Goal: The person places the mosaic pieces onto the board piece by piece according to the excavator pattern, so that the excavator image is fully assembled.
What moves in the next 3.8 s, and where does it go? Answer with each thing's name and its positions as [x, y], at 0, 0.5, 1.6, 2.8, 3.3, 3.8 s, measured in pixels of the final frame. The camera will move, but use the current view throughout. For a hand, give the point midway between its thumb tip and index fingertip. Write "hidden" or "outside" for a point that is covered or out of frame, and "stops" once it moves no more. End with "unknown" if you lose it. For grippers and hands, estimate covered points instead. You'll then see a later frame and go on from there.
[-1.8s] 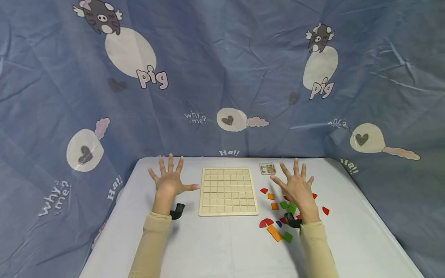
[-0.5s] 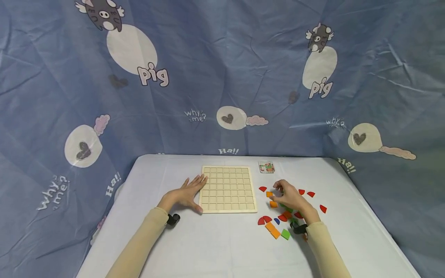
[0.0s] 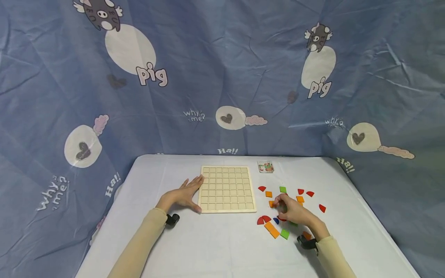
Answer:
small blue mosaic piece: [276, 220] [276, 220] [274, 220] [255, 184] [248, 185] [247, 183]
right hand: [271, 210] [271, 220] [267, 221] [250, 185] [245, 184] [242, 185]

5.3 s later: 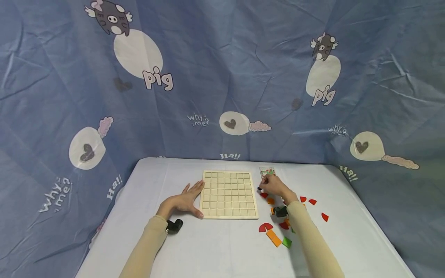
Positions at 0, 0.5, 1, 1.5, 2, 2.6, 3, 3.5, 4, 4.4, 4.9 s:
small blue mosaic piece: [259, 188] [260, 188] [260, 187] [260, 186] [260, 186] [252, 185] stops
right hand: [256, 186] [255, 190] [256, 190] [254, 189] [253, 189] [246, 187] [243, 187] [243, 186] [246, 186] [259, 192] [266, 202]

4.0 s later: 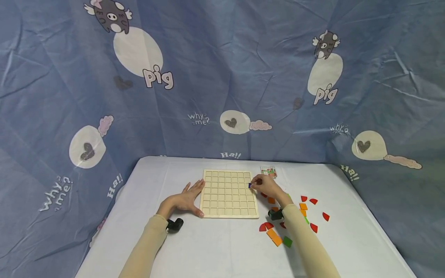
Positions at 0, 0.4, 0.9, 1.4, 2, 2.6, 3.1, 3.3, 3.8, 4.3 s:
orange square mosaic piece: [271, 200] [271, 200] [271, 200] [271, 200] [261, 192] [250, 191] stops
right hand: [247, 185] [260, 191] [267, 201] [266, 202] [257, 194] [245, 191] [245, 192] [246, 192] [252, 191] [275, 194]

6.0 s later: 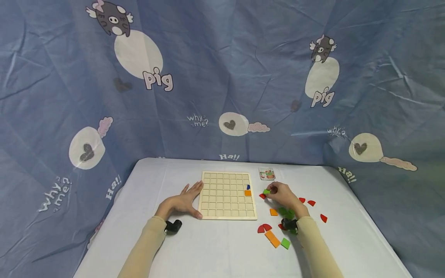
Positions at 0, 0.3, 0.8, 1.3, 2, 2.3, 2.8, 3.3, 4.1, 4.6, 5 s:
green square mosaic piece: [266, 192] [252, 187] [241, 187] stops
green square mosaic piece: [282, 211] [282, 211] [282, 211] [282, 211] [282, 211] [282, 211] [282, 211] [283, 210] [280, 208] [266, 198] [248, 192]
right hand: [262, 193] [247, 188] [236, 187] [235, 187] [236, 186] [248, 191] [276, 204] [277, 211] [275, 210] [262, 201] [245, 194]

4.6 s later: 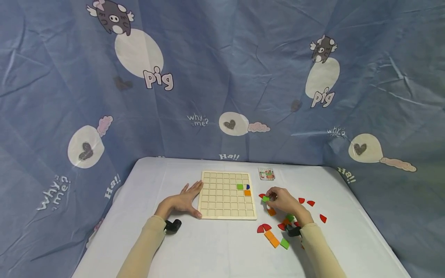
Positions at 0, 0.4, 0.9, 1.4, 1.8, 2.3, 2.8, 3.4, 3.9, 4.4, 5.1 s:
green square mosaic piece: [266, 198] [248, 192] [240, 192] stops
green square mosaic piece: hidden hidden hidden hidden hidden hidden [292, 211] [290, 209] [266, 197] [241, 192] [233, 192]
right hand: [261, 201] [244, 194] [237, 193] [236, 193] [241, 192] [272, 202] [287, 211] [284, 210] [261, 199] [236, 193] [228, 193]

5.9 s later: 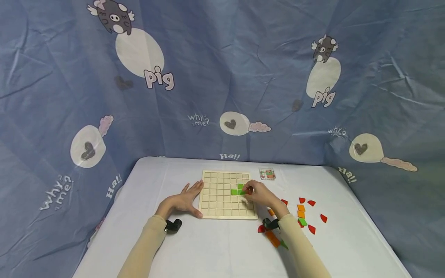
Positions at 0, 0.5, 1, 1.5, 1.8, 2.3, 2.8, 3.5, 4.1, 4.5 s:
green square mosaic piece: hidden hidden [290, 217] [288, 215] [285, 212] [253, 199] [231, 190] [227, 192] stops
right hand: [239, 194] [276, 211] [285, 218] [282, 217] [279, 215] [248, 201] [227, 192] [223, 192] [243, 204] [274, 222]

